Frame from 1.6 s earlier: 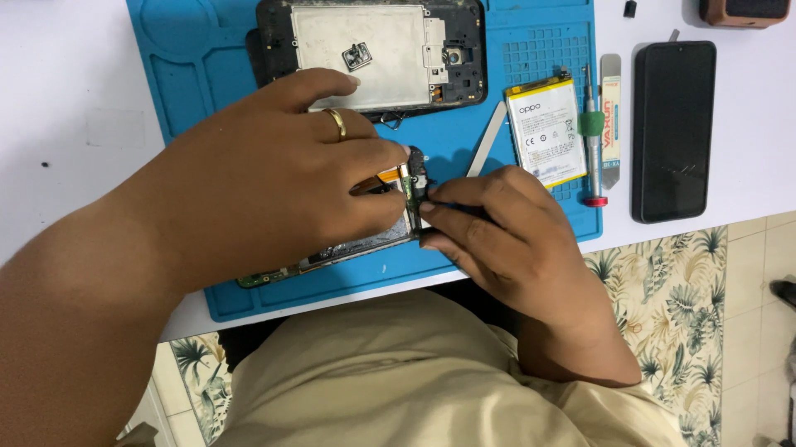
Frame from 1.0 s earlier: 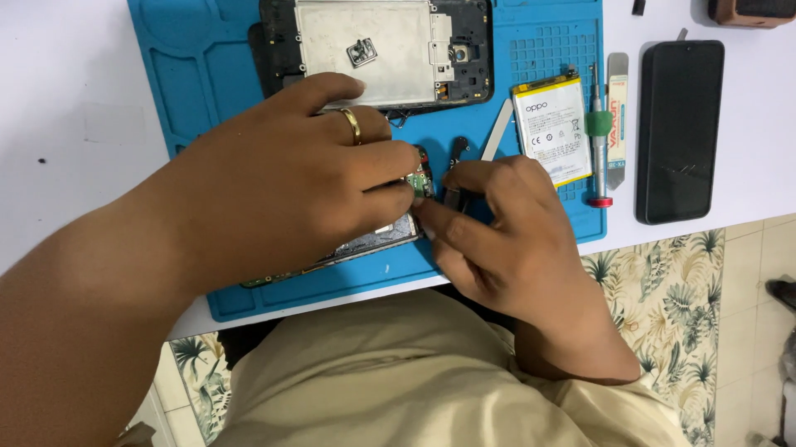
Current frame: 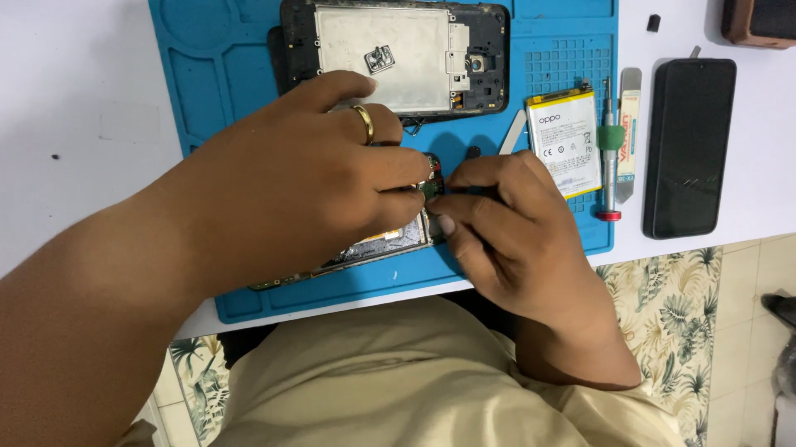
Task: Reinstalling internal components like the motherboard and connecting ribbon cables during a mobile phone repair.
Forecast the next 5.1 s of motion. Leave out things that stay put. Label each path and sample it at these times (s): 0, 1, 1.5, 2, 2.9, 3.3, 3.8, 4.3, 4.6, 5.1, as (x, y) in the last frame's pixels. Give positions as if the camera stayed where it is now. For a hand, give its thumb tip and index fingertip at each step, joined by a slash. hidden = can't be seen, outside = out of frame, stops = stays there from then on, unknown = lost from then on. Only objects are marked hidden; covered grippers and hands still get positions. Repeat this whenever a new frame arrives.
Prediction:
curved metal tweezers: (512, 135) (512, 135) (507, 196) (495, 201) (624, 173) (599, 159) (522, 156) (513, 152) stops
left hand: (376, 191)/(389, 211) (354, 180)/(379, 203) (367, 183)/(385, 209) (368, 185)/(398, 202) (365, 180)/(391, 204) (361, 181)/(403, 197) (370, 183)/(412, 192) (367, 180)/(409, 192) (369, 180)/(405, 193) (392, 183)/(385, 201)
right hand: (447, 214)/(436, 206) (601, 154)/(609, 128) (515, 174)/(508, 175) (512, 173)/(497, 181) (656, 190)/(619, 165) (608, 177)/(597, 143) (495, 160)/(518, 136) (493, 152)/(506, 121) (494, 150)/(508, 125) (494, 150)/(512, 128)

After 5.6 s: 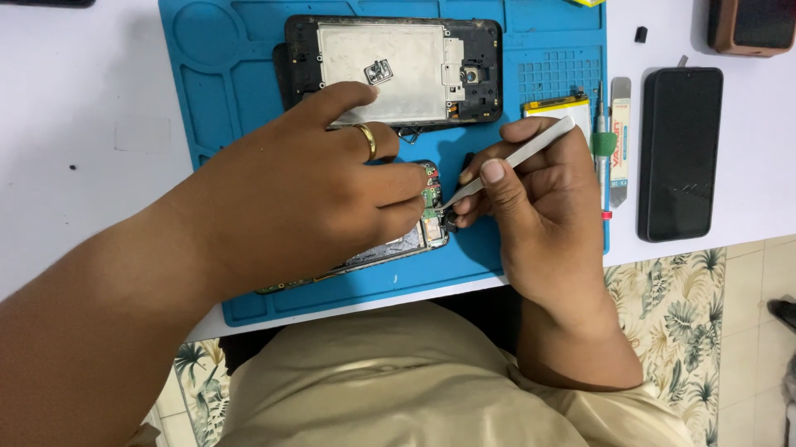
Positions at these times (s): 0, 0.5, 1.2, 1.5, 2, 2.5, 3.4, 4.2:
black loudspeaker module: (464, 166) (464, 166) (464, 166) (464, 166) (464, 166) (464, 166) (464, 166) (456, 192)
curved metal tweezers: (509, 163) (510, 164) (507, 193) (507, 195) (503, 212) (503, 203) (573, 180) (487, 221)
left hand: (392, 189)/(392, 209) (394, 191)/(387, 208) (391, 193)/(387, 208) (394, 193)/(389, 207) (393, 193)/(389, 207) (392, 194)/(385, 208) (383, 192)/(438, 196) (370, 193)/(386, 212)
right hand: (491, 161)/(510, 140) (491, 163)/(510, 144) (475, 198)/(521, 193) (478, 200)/(520, 195) (469, 215)/(503, 214) (474, 203)/(514, 206) (557, 174)/(586, 144) (448, 235)/(465, 194)

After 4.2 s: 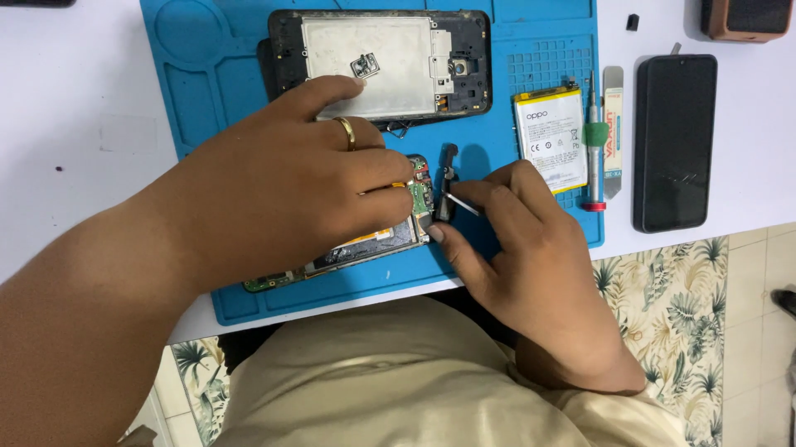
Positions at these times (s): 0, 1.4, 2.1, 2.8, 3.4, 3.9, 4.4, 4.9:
black loudspeaker module: (445, 184) (422, 201) (426, 195) (424, 195) (423, 193) stops
curved metal tweezers: (479, 212) (444, 225) (451, 241) (451, 242) (447, 245) (448, 248) (449, 250) (454, 250)
left hand: (359, 187)/(376, 205) (384, 205)/(376, 209) (375, 203)/(384, 195) (366, 199)/(388, 197) (397, 212)/(376, 180) (394, 213)/(398, 168) (400, 207)/(398, 168) (401, 201)/(397, 167)
right hand: (439, 227)/(456, 185) (425, 243)/(429, 206) (431, 246)/(437, 204) (431, 247)/(434, 204) (429, 247)/(435, 204) (442, 240)/(434, 206) (440, 239)/(435, 205) (447, 235)/(440, 202)

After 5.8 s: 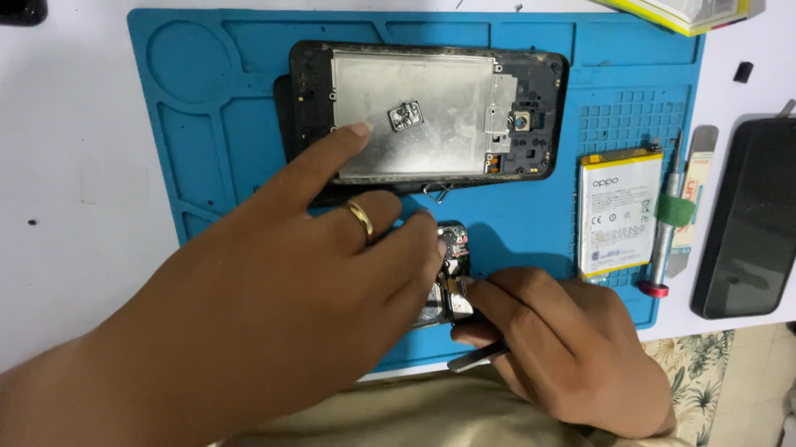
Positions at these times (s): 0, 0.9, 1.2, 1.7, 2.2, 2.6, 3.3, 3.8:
black loudspeaker module: (455, 273) (453, 281) (456, 283) (509, 263) (530, 288) (534, 303) (509, 323) (526, 323)
curved metal tweezers: (485, 355) (492, 361) (498, 371) (574, 351) (680, 322) (686, 354) hidden hidden
left hand: (418, 291)/(425, 251) (423, 300)/(413, 248) (410, 285)/(410, 252) (436, 258)/(420, 235) (447, 294)/(439, 307) (462, 314)/(434, 336) (440, 266)/(408, 308) (487, 306)/(475, 299)
right hand: (475, 337)/(470, 287) (469, 323)/(462, 292) (474, 320)/(466, 295) (578, 275)/(543, 261) (600, 273)/(572, 260) (610, 293)/(578, 279) (575, 332)/(564, 317) (572, 342)/(563, 307)

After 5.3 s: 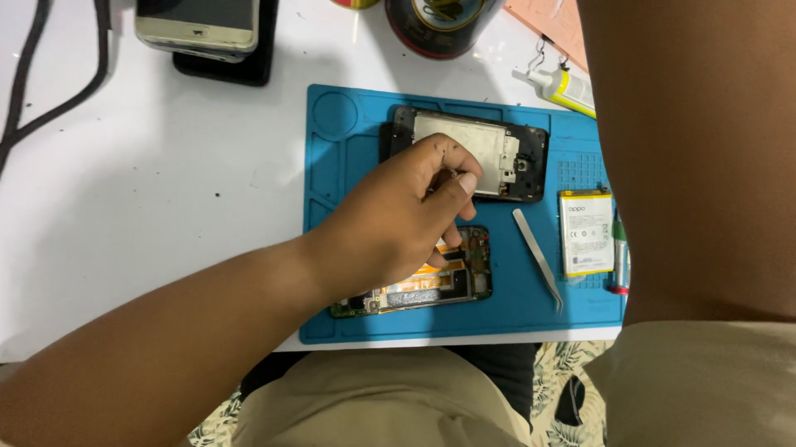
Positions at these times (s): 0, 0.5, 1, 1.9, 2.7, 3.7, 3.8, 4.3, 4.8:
black loudspeaker module: (448, 178) (460, 183) (474, 205) (504, 265) (509, 251) (522, 279) (525, 280) (505, 248) hidden
blue-handled flush cutters: hidden hidden hidden (654, 373) (541, 289) (564, 324) (564, 324) (607, 244) (589, 218)
left hand: (469, 179)/(477, 189) (467, 191)/(486, 168) (484, 222)/(501, 206) (528, 279)/(551, 270) (515, 255)/(542, 245) (531, 290)/(555, 285) (535, 289)/(558, 288) (515, 264)/(533, 249) (513, 239)/(521, 228)

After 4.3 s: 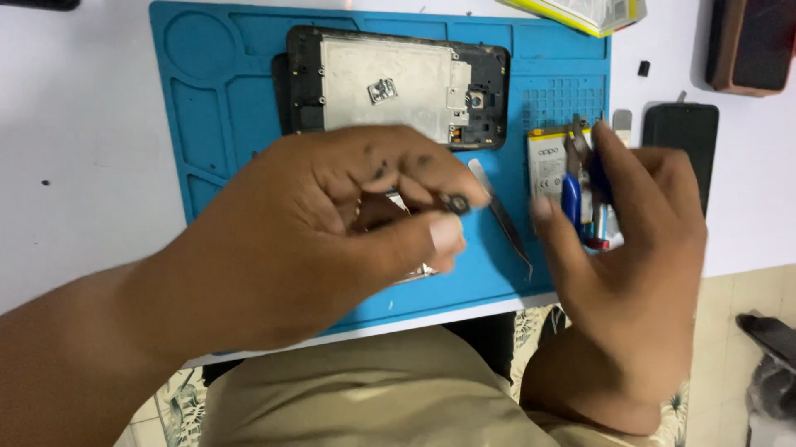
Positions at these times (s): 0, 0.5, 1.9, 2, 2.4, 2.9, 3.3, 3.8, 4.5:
black loudspeaker module: (438, 205) hidden (427, 224) (426, 223) (427, 224) (428, 225) (431, 225) stops
blue-handled flush cutters: (583, 180) (561, 148) (560, 155) stops
left hand: (450, 227)/(478, 202) (445, 192)/(457, 174) (401, 245)/(385, 219) (399, 240)/(388, 212) (397, 235)/(393, 218) (405, 233)/(387, 220) (405, 230)/(386, 218) (404, 236)/(394, 217) (405, 232)/(400, 223)
right hand: (547, 206)/(595, 131) (534, 170)/(577, 111) (427, 255)/(435, 234) (426, 256)/(432, 233) (420, 255)/(428, 227) (432, 270)/(433, 231) (444, 273)/(435, 231) (435, 279)/(441, 232) (446, 269)/(438, 235)

